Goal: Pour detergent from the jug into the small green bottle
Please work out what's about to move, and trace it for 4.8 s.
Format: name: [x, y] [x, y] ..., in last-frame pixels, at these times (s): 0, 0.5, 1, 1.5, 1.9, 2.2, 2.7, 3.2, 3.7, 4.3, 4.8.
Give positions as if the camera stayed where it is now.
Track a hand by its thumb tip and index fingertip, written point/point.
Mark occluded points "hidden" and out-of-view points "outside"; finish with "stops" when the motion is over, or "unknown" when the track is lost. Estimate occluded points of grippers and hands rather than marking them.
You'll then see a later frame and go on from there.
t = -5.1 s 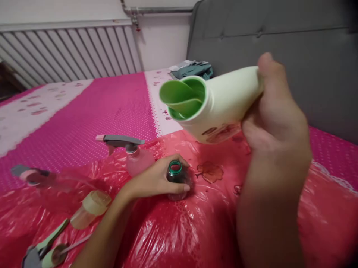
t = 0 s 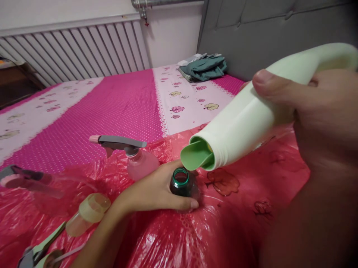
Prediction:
pale green detergent jug: [263, 108] [261, 107] [258, 106] stops
left hand: [203, 211]/[198, 186] [204, 212]/[198, 195] [204, 213]/[197, 194] [204, 213]/[195, 193] [205, 212]/[197, 196] [204, 212]/[196, 198] [204, 215]/[196, 196] [204, 215]/[198, 192] stops

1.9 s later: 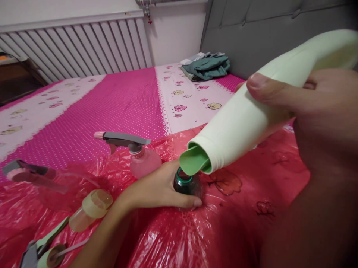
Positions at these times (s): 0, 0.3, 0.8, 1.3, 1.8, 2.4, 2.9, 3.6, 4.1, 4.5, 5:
right hand: [255, 83]/[269, 88] [258, 89]/[273, 94] [277, 70]/[263, 108] [268, 75]/[261, 112] [270, 71]/[253, 110] [247, 92]/[265, 93] [247, 91]/[266, 92] [246, 93]/[263, 89] [242, 90]/[259, 92] [252, 93]/[264, 90] [251, 77]/[249, 95]

